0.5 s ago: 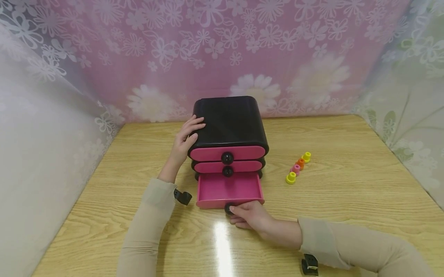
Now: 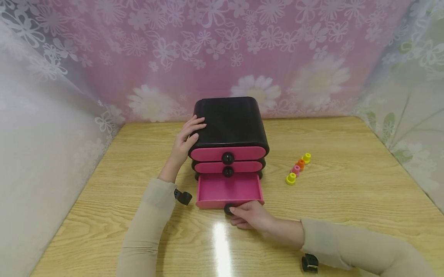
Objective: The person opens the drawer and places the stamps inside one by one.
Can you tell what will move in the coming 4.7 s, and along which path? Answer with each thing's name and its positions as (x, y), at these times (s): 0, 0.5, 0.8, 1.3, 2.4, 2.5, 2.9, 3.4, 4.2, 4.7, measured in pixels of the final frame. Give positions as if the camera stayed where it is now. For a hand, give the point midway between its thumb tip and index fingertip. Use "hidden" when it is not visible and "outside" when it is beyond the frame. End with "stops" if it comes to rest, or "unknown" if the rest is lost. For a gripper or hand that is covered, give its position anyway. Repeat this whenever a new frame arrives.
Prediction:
yellow stamp: (291, 179) (291, 179) (291, 179) hidden (290, 179) (290, 179) (291, 180) (288, 178) (259, 184) (231, 189)
right hand: (236, 212) (245, 205) (255, 194) (273, 181) (295, 175) (295, 176) (295, 176) (294, 175) (266, 183) (237, 189)

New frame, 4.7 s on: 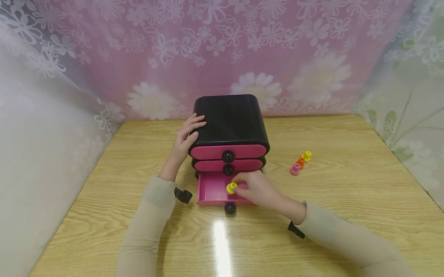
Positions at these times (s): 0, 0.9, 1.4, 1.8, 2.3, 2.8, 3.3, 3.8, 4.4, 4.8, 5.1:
yellow stamp: (232, 188) (206, 195) stops
right hand: (238, 187) (211, 195) (211, 195) (215, 191) (231, 189) (259, 180) (290, 168) (301, 166) stops

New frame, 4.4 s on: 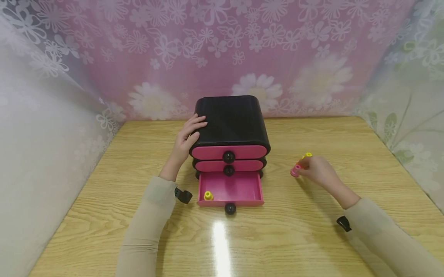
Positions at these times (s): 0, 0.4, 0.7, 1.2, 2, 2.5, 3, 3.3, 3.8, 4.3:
pink stamp: (295, 171) (295, 171) (296, 171) (288, 170) (239, 186) (224, 192) (220, 196) stops
right hand: (301, 169) (301, 169) (302, 168) (294, 169) (244, 185) (228, 191) (224, 193) (225, 194) (239, 188) (281, 178)

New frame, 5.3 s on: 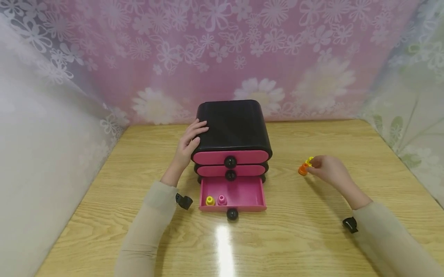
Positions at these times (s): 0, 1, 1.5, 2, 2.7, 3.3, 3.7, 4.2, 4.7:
orange stamp: (303, 169) (300, 169) (274, 184) (242, 194) (235, 199) stops
right hand: (312, 167) (307, 168) (281, 183) (248, 194) (240, 198) (241, 198) (241, 198) (253, 189) (276, 177)

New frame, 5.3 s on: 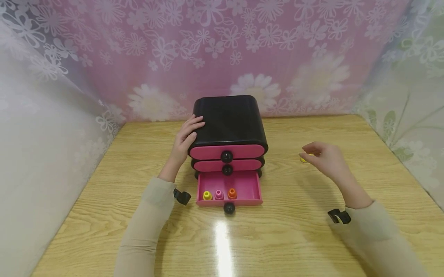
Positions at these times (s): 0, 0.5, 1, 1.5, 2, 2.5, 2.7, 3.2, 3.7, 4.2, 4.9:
yellow stamp: (303, 160) (303, 160) (306, 156) (306, 156) (305, 156) (306, 157) (306, 156) (297, 158) (268, 172) (249, 183) (247, 191)
right hand: (305, 152) (316, 145) (314, 152) (312, 154) (311, 154) (311, 155) (312, 154) (302, 157) (274, 173) (255, 182) (253, 190)

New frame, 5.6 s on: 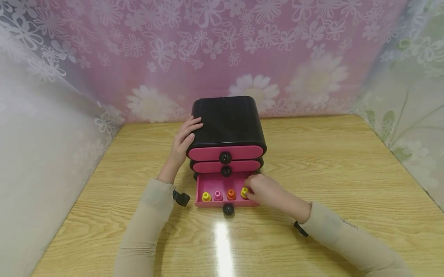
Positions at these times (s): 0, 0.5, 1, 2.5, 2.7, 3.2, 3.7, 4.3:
pink drawer with black knob: (228, 200) (228, 200) (228, 200) (228, 200) (228, 199) (228, 194) (227, 185) (227, 179)
right hand: (252, 193) (252, 192) (240, 203) (235, 213) (235, 211) (235, 204) (235, 194) (237, 188)

